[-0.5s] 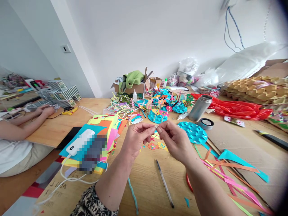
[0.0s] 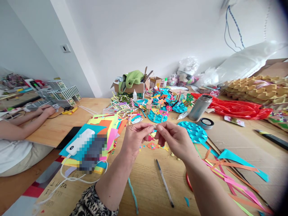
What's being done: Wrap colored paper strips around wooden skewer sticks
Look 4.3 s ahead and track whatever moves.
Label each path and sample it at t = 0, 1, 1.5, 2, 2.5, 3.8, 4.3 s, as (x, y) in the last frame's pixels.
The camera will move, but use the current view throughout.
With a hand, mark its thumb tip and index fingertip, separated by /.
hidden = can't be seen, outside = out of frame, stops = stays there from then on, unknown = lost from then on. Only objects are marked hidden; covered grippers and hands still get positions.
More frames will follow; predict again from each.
pale pink paper strip: (155, 127) (166, 154) (158, 153) (153, 125) (153, 113) (155, 128) (152, 127)
left hand: (154, 127)/(154, 127) (152, 125)/(152, 125) (157, 129)/(155, 129) (158, 132)/(159, 134) (164, 136)/(162, 135) (155, 127)/(152, 131) (151, 123)/(150, 124)
right hand: (157, 126)/(156, 133) (159, 128)/(155, 125) (158, 131)/(153, 130) (159, 129)/(156, 121) (159, 131)/(158, 120) (157, 130)/(156, 134) (160, 127)/(158, 126)

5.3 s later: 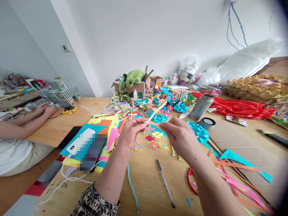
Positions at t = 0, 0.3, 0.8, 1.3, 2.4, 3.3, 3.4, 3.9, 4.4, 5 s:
wooden skewer: (154, 125) (176, 126) (155, 129) (154, 127) (156, 127) (165, 122) (165, 122) (176, 121) (181, 122) (183, 119)
pale pink paper strip: (156, 112) (150, 111) (169, 121) (170, 126) (167, 130) (164, 143) (164, 143) (163, 137) (154, 126) (155, 125)
left hand: (149, 124)/(147, 121) (151, 126)/(149, 124) (156, 132)/(159, 132) (155, 126)/(153, 132) (156, 127)/(157, 128) (151, 128)/(157, 126) (151, 127)/(155, 126) (153, 126)/(153, 131) (150, 124)/(150, 131) (152, 128)/(156, 126)
right hand: (163, 127)/(158, 128) (166, 127)/(160, 128) (157, 129)/(158, 131) (157, 128)/(157, 132) (159, 130)/(157, 133) (157, 127)/(157, 132) (156, 127)/(157, 132) (156, 128)/(155, 129) (155, 128)/(152, 128) (155, 127)/(153, 129)

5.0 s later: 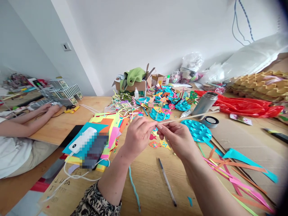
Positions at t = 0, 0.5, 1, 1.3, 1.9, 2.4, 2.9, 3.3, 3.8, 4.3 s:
wooden skewer: (185, 118) (185, 117) (178, 114) (182, 112) (185, 109) (186, 112) (189, 113) (188, 114) (184, 111) (187, 110)
left hand: (154, 126)/(158, 125) (153, 128)/(158, 128) (154, 129)/(154, 135) (154, 130)/(155, 134) (155, 128)/(157, 126) (155, 126)/(156, 131) (159, 130)/(159, 131) (156, 128)/(158, 129) (159, 132)/(159, 137) (162, 135)/(161, 132)
right hand: (157, 126)/(155, 128) (155, 129)/(156, 130) (156, 129)/(155, 132) (158, 129)/(158, 133) (159, 126)/(157, 127) (159, 128)/(156, 131) (160, 127)/(159, 132) (159, 127)/(160, 131) (160, 130)/(159, 134) (161, 129)/(162, 134)

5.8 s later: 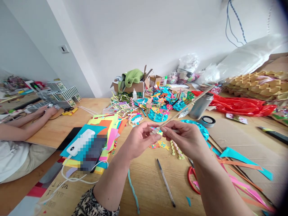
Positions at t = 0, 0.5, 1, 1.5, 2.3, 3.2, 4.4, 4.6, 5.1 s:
wooden skewer: (184, 109) (181, 109) (179, 111) (182, 112) (178, 111) (181, 114) (175, 111) (173, 111) (171, 114)
left hand: (161, 134)/(161, 130) (154, 130)/(156, 132) (158, 135)/(158, 141) (158, 131)/(158, 129) (158, 133)/(160, 139) (154, 130)/(157, 130) (157, 130)/(157, 130) (155, 129)/(157, 131) (158, 131)/(157, 135)
right hand: (160, 129)/(160, 135) (159, 128)/(155, 129) (162, 133)/(160, 138) (159, 129)/(157, 133) (162, 132)/(159, 137) (159, 130)/(158, 134) (159, 128)/(158, 133) (158, 128)/(157, 133) (159, 130)/(159, 135)

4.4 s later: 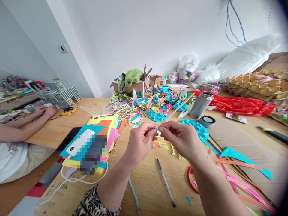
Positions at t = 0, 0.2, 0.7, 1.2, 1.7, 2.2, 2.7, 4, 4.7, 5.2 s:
wooden skewer: (176, 110) (172, 111) (171, 114) (169, 115) (166, 114) (166, 113) (161, 110) (168, 113) (174, 115) (179, 119)
left hand: (157, 129)/(157, 130) (155, 129)/(157, 131) (158, 130)/(157, 135) (157, 129)/(154, 134) (158, 129)/(156, 135) (158, 127)/(156, 133) (156, 125)/(154, 131) (160, 128)/(156, 134) (162, 129)/(158, 138) (162, 131)/(156, 140)

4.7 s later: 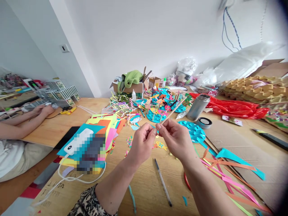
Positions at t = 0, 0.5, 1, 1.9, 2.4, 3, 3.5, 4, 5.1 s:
wooden skewer: (171, 114) (176, 117) (167, 114) (165, 118) (165, 121) (202, 116) (158, 182) (153, 179) (153, 179)
pale pink paper strip: (158, 131) (158, 131) (156, 127) (153, 137) (154, 139) (161, 138) (141, 129) (144, 130) (144, 128)
left hand: (159, 128)/(156, 137) (160, 130)/(154, 139) (159, 126)/(154, 133) (155, 128)/(157, 133) (162, 131)/(160, 136) (164, 135)/(164, 143) (145, 119)/(144, 121) (148, 119)/(145, 122) (147, 121)/(146, 123)
right hand: (155, 127)/(160, 133) (157, 124)/(161, 133) (159, 119)/(157, 129) (154, 123)/(158, 129) (160, 120)/(163, 127) (196, 108)/(194, 117) (146, 166)/(155, 170) (145, 134)/(146, 139) (144, 134)/(148, 137)

